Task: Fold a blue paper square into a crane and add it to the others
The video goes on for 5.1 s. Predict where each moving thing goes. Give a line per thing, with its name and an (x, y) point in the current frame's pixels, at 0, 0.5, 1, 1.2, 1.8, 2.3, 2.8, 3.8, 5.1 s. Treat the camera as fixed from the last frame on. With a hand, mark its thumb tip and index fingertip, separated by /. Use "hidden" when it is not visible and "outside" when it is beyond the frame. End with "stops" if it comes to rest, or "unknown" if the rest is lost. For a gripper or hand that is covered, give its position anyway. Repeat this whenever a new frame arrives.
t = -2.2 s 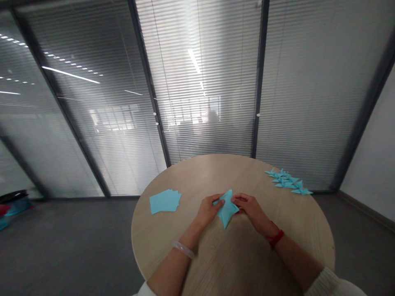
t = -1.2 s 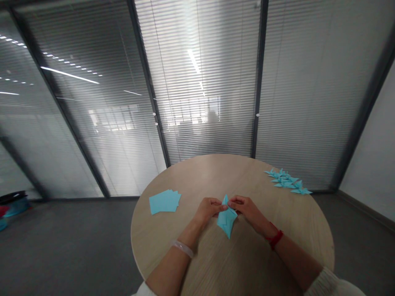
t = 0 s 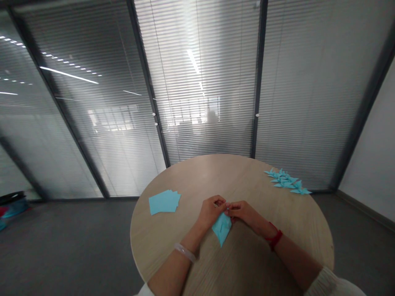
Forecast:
blue folded origami paper: (222, 226) (223, 230) (226, 207) (231, 202) (226, 209) (225, 215) (222, 210) (225, 219) (226, 219)
left hand: (229, 204)/(227, 206) (228, 204)/(226, 208) (228, 203)/(223, 189) (230, 210)/(227, 194) (224, 201)/(222, 206) (224, 203)/(224, 205) (221, 202)/(219, 203) (225, 206)/(224, 199) (226, 208)/(223, 214)
right hand: (224, 212)/(228, 217) (223, 214)/(229, 222) (232, 197)/(231, 204) (237, 193)/(235, 198) (233, 202)/(228, 203) (227, 206)/(226, 207) (228, 204)/(227, 204) (226, 209)/(228, 209) (227, 208)/(228, 209)

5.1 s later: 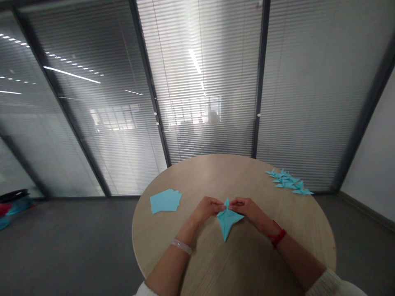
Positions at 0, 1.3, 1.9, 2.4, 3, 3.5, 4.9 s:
blue folded origami paper: (227, 219) (226, 216) (218, 198) (227, 193) (229, 191) (226, 189) (226, 190)
left hand: (227, 207)/(224, 214) (222, 198)/(220, 203) (207, 188)/(207, 192) (218, 192)/(219, 187) (220, 196)/(222, 190) (217, 191)/(217, 188) (221, 195)/(219, 187)
right hand: (228, 208)/(229, 208) (232, 196)/(228, 201) (225, 209)/(227, 194) (237, 193)/(236, 191) (238, 191)/(238, 189) (238, 191)/(237, 189) (235, 196)/(233, 189)

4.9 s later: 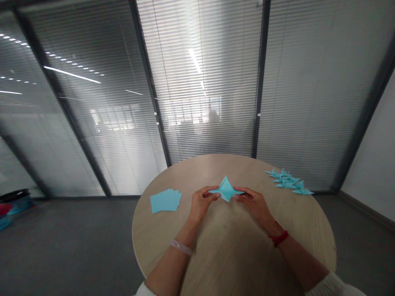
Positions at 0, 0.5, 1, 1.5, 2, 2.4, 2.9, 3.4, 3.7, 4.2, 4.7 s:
left hand: (221, 195)/(219, 187) (216, 191)/(214, 186) (211, 188)/(211, 186) (210, 186)/(210, 187) (213, 188)/(213, 187) (212, 187)/(212, 188) (220, 192)/(216, 190) (217, 189)/(215, 188) (225, 198)/(224, 192) (225, 199)/(222, 203) (221, 194)/(221, 190)
right hand: (235, 196)/(233, 189) (238, 192)/(237, 191) (240, 191)/(239, 190) (239, 192)/(238, 191) (237, 194)/(235, 193) (236, 195)/(234, 195) (232, 199)/(231, 199) (234, 197)/(234, 199) (233, 197)/(231, 198) (236, 197)/(231, 188) (236, 197)/(233, 195)

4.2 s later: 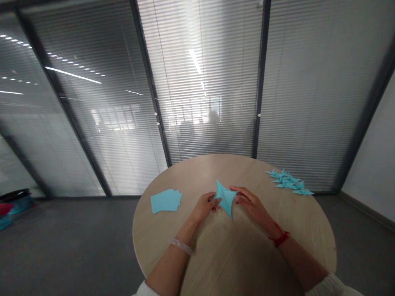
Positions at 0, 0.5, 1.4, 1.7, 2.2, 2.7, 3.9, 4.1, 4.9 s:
blue folded origami paper: (225, 197) (224, 196) (226, 192) (226, 187) (226, 189) (227, 189) (224, 190) (224, 191) (225, 198)
left hand: (225, 199)/(223, 203) (221, 194)/(222, 190) (218, 192)/(217, 188) (216, 190)/(215, 187) (221, 194)/(218, 186) (219, 193)/(217, 189) (210, 187)/(209, 188) (210, 186)/(209, 188) (220, 192)/(218, 188)
right hand: (236, 197)/(231, 188) (236, 197)/(233, 196) (239, 192)/(238, 189) (240, 192)/(239, 189) (238, 194)/(238, 185) (237, 194)/(237, 190) (238, 193)/(238, 192) (238, 193)/(239, 196) (233, 198)/(233, 189)

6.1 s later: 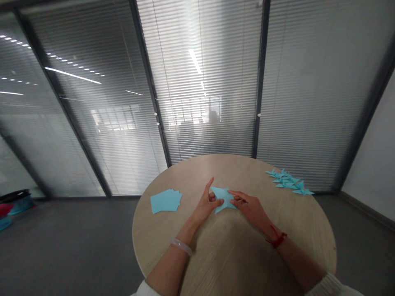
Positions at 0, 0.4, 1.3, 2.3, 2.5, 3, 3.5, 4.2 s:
left hand: (225, 201)/(213, 179) (226, 203)/(214, 180) (223, 196)/(225, 192) (227, 200)/(229, 197) (227, 200)/(229, 198) (230, 204)/(228, 194) (227, 198)/(228, 195) (227, 199)/(227, 198)
right hand: (232, 201)/(228, 192) (231, 200)/(228, 195) (233, 198)/(229, 194) (232, 201)/(228, 203) stops

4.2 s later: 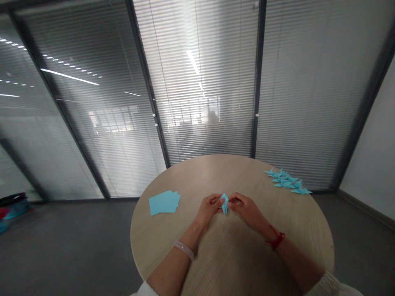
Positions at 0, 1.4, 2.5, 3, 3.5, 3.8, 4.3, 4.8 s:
blue folded origami paper: (225, 203) (228, 205) (232, 200) (231, 200) (232, 202) (231, 203) stops
left hand: (225, 199)/(226, 198) (229, 209)/(226, 197) (225, 202)/(228, 200) (223, 200)/(226, 198) (228, 201)/(226, 198) stops
right hand: (229, 203)/(228, 203) (229, 202)/(229, 204) (233, 194)/(233, 197) (233, 197)/(232, 199) (230, 199)/(231, 201) (229, 200)/(230, 202) (232, 197)/(231, 201) (230, 200)/(229, 204)

